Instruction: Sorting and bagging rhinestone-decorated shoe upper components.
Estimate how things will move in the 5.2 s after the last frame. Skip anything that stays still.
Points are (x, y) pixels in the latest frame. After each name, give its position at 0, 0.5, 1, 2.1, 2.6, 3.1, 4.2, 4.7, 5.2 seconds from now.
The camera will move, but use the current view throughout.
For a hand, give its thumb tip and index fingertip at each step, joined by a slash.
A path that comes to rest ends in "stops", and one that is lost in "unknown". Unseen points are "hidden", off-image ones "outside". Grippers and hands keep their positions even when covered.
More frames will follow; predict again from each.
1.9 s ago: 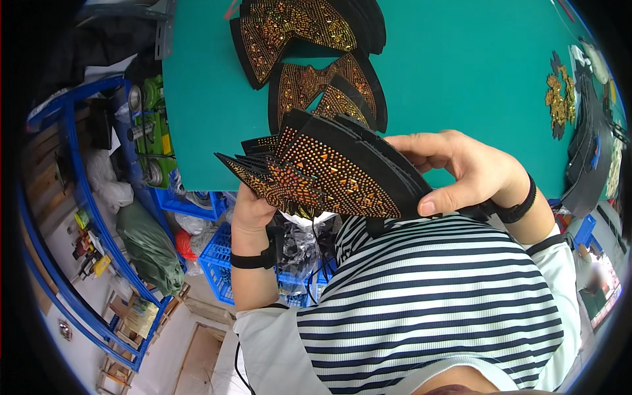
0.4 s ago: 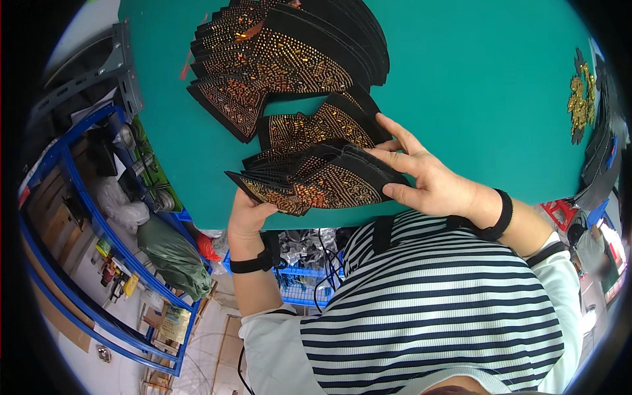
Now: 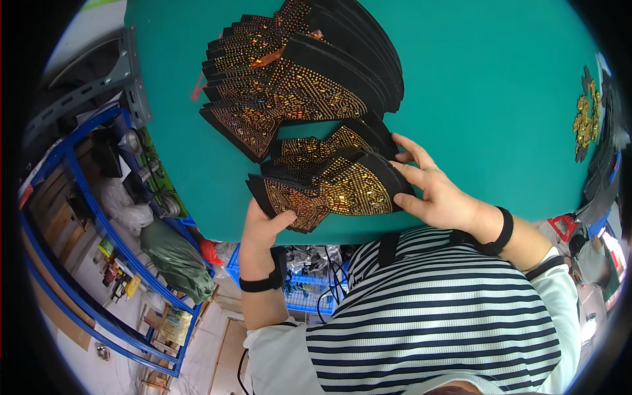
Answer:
stack of black rhinestone shoe uppers: (326, 190) (321, 189) (328, 190) (333, 186) (330, 183) (332, 175) stops
left hand: (294, 215)/(284, 180) (293, 211)/(274, 177) (297, 208)/(279, 173) (302, 208)/(282, 170) (303, 206)/(277, 165) (300, 208)/(252, 178) (385, 242)/(387, 235) (375, 218)/(373, 214) (297, 219)/(295, 217)
right hand: (400, 199)/(383, 166) (399, 192)/(382, 162) (406, 197)/(389, 166) (410, 194)/(392, 162) (408, 194)/(392, 154) (418, 184)/(415, 137) (415, 230)/(403, 227) (387, 222)/(373, 230) (403, 221)/(386, 209)

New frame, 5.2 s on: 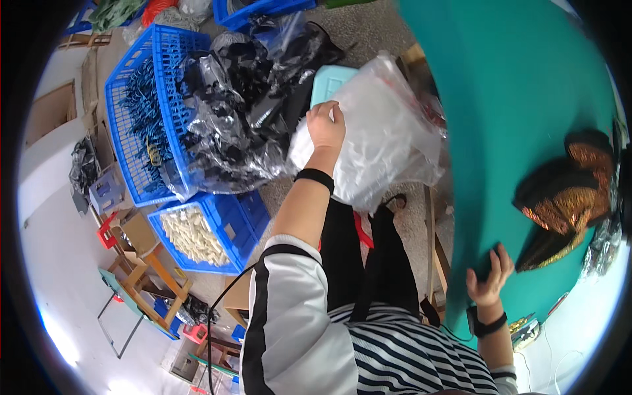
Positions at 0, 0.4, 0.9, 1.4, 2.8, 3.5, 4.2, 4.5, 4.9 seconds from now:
clear plastic bag with red strip: hidden (290, 31) (264, 38) (544, 300) (515, 321) (541, 306) (550, 278) (551, 274) (547, 319)
clear plastic bag: hidden hidden hidden hidden (394, 316) (415, 179) (379, 134) (395, 165) (395, 165)
left hand: (335, 106)/(335, 102) (295, 49)/(267, 40) (285, 95)/(280, 85) (453, 376)/(461, 374) (313, 247)/(311, 238) (389, 136)/(393, 116) (381, 121)/(369, 102) (354, 112)/(352, 98) (516, 183)/(525, 160)
right hand: (471, 270)/(493, 252) (480, 274)/(505, 261) (476, 266)/(500, 253) (513, 310)/(513, 290) (515, 332)/(520, 318) (523, 336)/(527, 322) (541, 329)/(541, 313) (536, 333)/(539, 323) (526, 357)/(537, 336)

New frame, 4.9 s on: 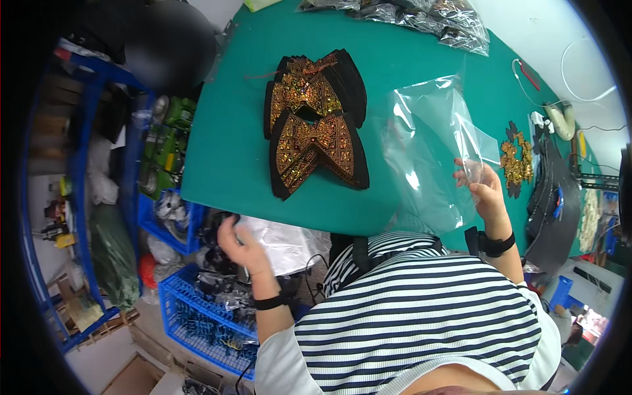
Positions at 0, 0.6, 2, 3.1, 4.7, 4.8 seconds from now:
clear plastic bag with red strip: (434, 153) (485, 170) (466, 163) (526, 199) (490, 184) (490, 183)
left hand: (240, 226)/(232, 219) (453, 177)/(467, 171) (429, 166)/(433, 164) (500, 222)/(517, 217) (477, 171)/(491, 177) (477, 172)/(491, 177)
right hand: (474, 188)/(463, 163) (514, 217)/(515, 200) (466, 216)/(461, 194) (519, 231)/(518, 225) (518, 207)/(517, 193) (516, 208)/(516, 194)

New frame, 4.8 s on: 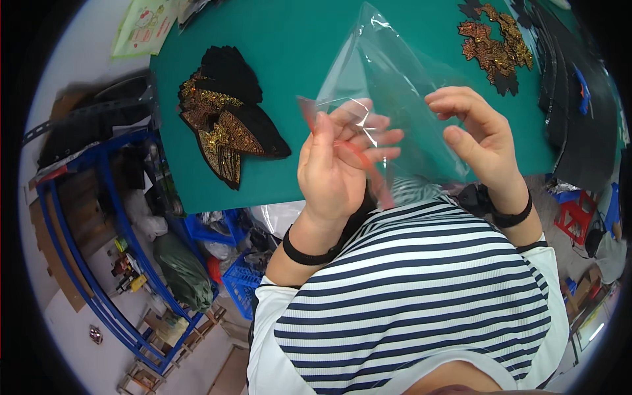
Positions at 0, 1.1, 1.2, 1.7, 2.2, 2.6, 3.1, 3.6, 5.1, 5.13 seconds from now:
stack of black rhinestone shoe uppers: (230, 137) (230, 137) (230, 137) (230, 137) (230, 137) (230, 137) (230, 137) (230, 137) (231, 150) (230, 150)
clear plastic bag with red strip: (380, 107) (361, 59) (358, 58) (397, 71) (392, 70) (377, 58) (378, 64) (364, 51) stops
small leaf-shaped rhinestone pieces: hidden hidden hidden (475, 35) (484, 21) outside (395, 23) stops
left hand: (315, 115)/(363, 103) (322, 131)/(334, 138) (327, 134)/(338, 141) (349, 133)/(358, 144) (351, 137)/(359, 146) (350, 138)/(358, 147) (353, 138)/(361, 148) (365, 162)/(369, 166) (238, 155)/(253, 145) (237, 156)/(252, 146)
right hand: (444, 134)/(436, 108) (487, 89)/(488, 83) (492, 80)/(494, 75) (473, 42)/(491, 33) (481, 31)/(491, 24) outside (412, 20)/(422, 3) (441, 136)/(433, 111) (245, 148)/(234, 120) (246, 150)/(235, 123)

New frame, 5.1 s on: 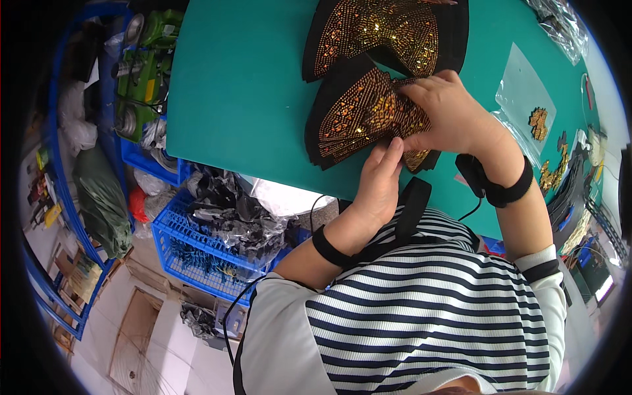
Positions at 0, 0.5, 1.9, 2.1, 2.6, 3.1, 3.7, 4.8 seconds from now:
stack of black rhinestone shoe uppers: (367, 114) (367, 123) (359, 239) (379, 236) (437, 204) (456, 200) (482, 231) (513, 235)
left hand: (396, 140)/(405, 132) (391, 142)/(401, 137) (395, 273)/(394, 181) (420, 278)/(417, 188) (456, 270)/(457, 207) (467, 242)/(469, 193) (492, 246)/(493, 201) (513, 222)/(513, 211)
right hand: (410, 140)/(408, 88) (410, 152)/(405, 105) (420, 265)/(409, 217) (440, 274)/(431, 211) (458, 256)/(453, 211) (471, 238)/(463, 188) (488, 299)/(492, 194) (520, 259)/(527, 250)

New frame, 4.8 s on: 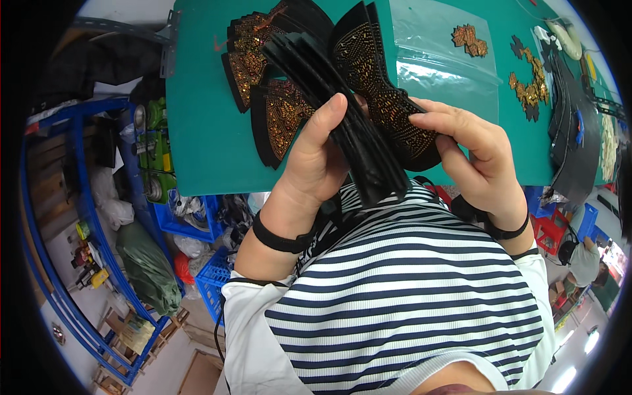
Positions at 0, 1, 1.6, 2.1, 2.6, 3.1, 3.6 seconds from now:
stack of black rhinestone shoe uppers: (360, 109) (359, 99) (354, 94) (356, 84) (353, 89) (347, 82) (333, 86)
left hand: (334, 96)/(373, 97) (334, 81)/(369, 78) (335, 82)/(366, 80) (359, 94)/(373, 79) (350, 88)/(374, 80) (341, 80)/(366, 75) (314, 85)/(349, 79)
right hand: (447, 143)/(418, 118) (439, 149)/(421, 118) (412, 158)/(411, 130) (405, 155)/(408, 125) (425, 127)/(412, 97) (389, 181)/(392, 109) (402, 134)/(385, 104)

